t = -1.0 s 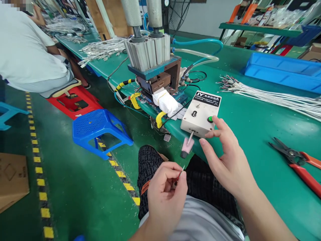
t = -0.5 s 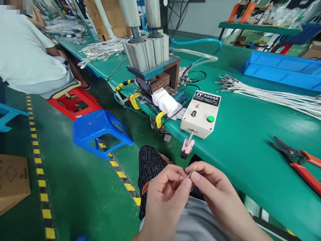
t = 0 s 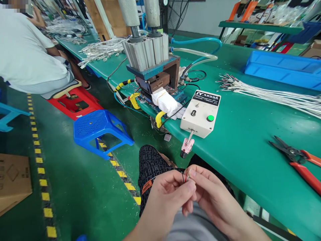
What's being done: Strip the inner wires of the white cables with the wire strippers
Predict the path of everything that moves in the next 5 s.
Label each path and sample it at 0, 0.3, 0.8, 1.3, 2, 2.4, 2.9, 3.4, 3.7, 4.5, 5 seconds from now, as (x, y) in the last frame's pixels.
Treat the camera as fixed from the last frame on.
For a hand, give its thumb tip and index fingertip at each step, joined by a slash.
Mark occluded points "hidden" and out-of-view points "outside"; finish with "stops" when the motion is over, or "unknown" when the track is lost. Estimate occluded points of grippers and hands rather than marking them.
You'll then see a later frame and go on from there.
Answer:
white cable with colored inner wires: (186, 178) (185, 177) (175, 171) (173, 164) (169, 169) (169, 165) (170, 163) (170, 163) (171, 163) (169, 173) (175, 175)
pink clip with black tip: (187, 147) (187, 147) (187, 147) (185, 148) (180, 152) stops
left hand: (193, 181)/(191, 194) (193, 179)/(188, 193) (181, 171)/(181, 186) (178, 163)/(180, 177) (175, 169)/(176, 185) (175, 165)/(177, 179) (176, 162)/(178, 176) (176, 162)/(178, 178) (176, 163)/(178, 178) (172, 173)/(168, 168) (181, 177)/(176, 182)
right hand: (190, 169)/(189, 183) (192, 178)/(190, 172) (190, 161)/(187, 169) (191, 136)/(177, 137) (185, 138)/(173, 142) (182, 139)/(173, 142) (183, 138)/(174, 142) (203, 149)/(208, 143) (194, 146)/(200, 140) (184, 174)/(178, 175) (178, 170)/(179, 180)

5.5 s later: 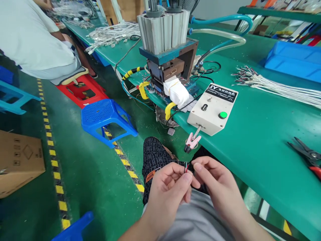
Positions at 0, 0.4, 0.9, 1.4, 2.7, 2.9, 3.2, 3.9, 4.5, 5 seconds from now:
white cable with colored inner wires: (186, 168) (185, 168) (178, 157) (179, 154) (181, 151) (182, 152) (180, 155) (185, 168) stops
left hand: (191, 171)/(192, 183) (192, 171)/(189, 184) (182, 159)/(184, 172) (184, 156)/(184, 170) (186, 154)/(188, 166) (186, 154)/(188, 167) (185, 156)/(186, 171) (189, 170)/(189, 183) (193, 169)/(184, 179) (192, 170)/(190, 183)
right hand: (194, 165)/(192, 168) (188, 167)/(186, 171) (197, 143)/(186, 145) (199, 133)/(185, 132) (216, 162)/(215, 159) (213, 139)/(219, 139) (210, 138)/(217, 140) (191, 163)/(187, 171) (192, 166)/(191, 173) (194, 161)/(189, 163)

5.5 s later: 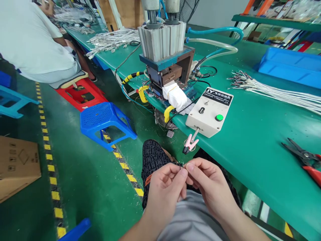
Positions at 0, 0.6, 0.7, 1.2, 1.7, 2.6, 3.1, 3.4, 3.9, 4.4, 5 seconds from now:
white cable with colored inner wires: (182, 165) (177, 157) (177, 157) (178, 156) (181, 154) (178, 162) (190, 171) (219, 181) (249, 181) (261, 176) outside
left hand: (187, 168)/(188, 183) (181, 160)/(184, 174) (181, 159)/(184, 173) (182, 157)/(183, 168) (184, 154)/(185, 167) (181, 163)/(182, 179) (197, 174)/(196, 185) (229, 186)/(209, 180) (257, 186)/(229, 183) (268, 179)/(244, 180) outside
right hand: (189, 163)/(188, 174) (199, 137)/(185, 135) (198, 136)/(185, 136) (195, 134)/(185, 137) (203, 148)/(186, 149) (207, 139)/(214, 140) (208, 172)/(201, 168) (227, 182)/(222, 191) (260, 182)/(255, 196) (273, 178)/(266, 181) outside

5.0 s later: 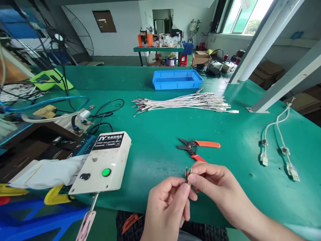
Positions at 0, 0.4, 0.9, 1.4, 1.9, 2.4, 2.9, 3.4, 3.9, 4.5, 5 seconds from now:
white cable with colored inner wires: (188, 178) (193, 164) (197, 178) (199, 193) (193, 206) (189, 183) (194, 175) (189, 167) stops
left hand: (189, 181)/(193, 197) (193, 165)/(194, 182) (197, 175)/(207, 189) (210, 195)/(212, 197) (199, 189)/(198, 190) (194, 184)/(191, 183) (200, 174)/(203, 188) (194, 169)/(195, 184) (196, 171)/(195, 188) (192, 168)/(192, 183) (193, 169)/(194, 184)
right hand: (188, 177)/(189, 185) (192, 164)/(195, 173) (198, 169)/(203, 184) (203, 188)/(209, 206) (194, 181)/(197, 194) (192, 168)/(194, 179) (191, 166)/(195, 178) (191, 165)/(191, 172) (191, 168)/(192, 177) (194, 160)/(191, 173) (194, 160)/(192, 172)

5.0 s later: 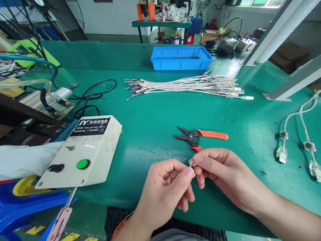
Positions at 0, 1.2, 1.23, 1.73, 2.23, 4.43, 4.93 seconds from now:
white cable with colored inner wires: (191, 165) (191, 165) (191, 165) (187, 164) (158, 206) (160, 156) (160, 156)
orange-handled wire strippers: (197, 138) (197, 138) (197, 138) (197, 138) (197, 138) (205, 166) (203, 166)
left hand: (194, 167)/(193, 185) (192, 166)/(193, 182) (192, 166)/(193, 183) (192, 165)/(191, 181) (161, 165)/(164, 173) (168, 149)/(170, 156) (169, 150)/(171, 156)
right hand: (196, 156)/(192, 170) (198, 152)/(193, 168) (198, 152)/(193, 168) (194, 156)/(194, 170) (204, 163)/(204, 136) (217, 182)/(206, 165) unknown

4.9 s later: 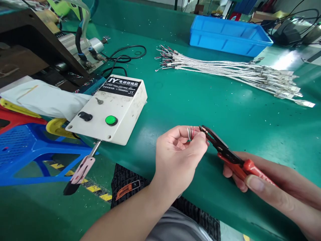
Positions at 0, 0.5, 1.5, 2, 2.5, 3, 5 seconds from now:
left hand: (205, 131)/(205, 138) (204, 131)/(204, 139) (204, 131)/(204, 140) (207, 134)/(202, 144) (205, 134)/(202, 143) (206, 133)/(200, 144) (205, 134)/(201, 141)

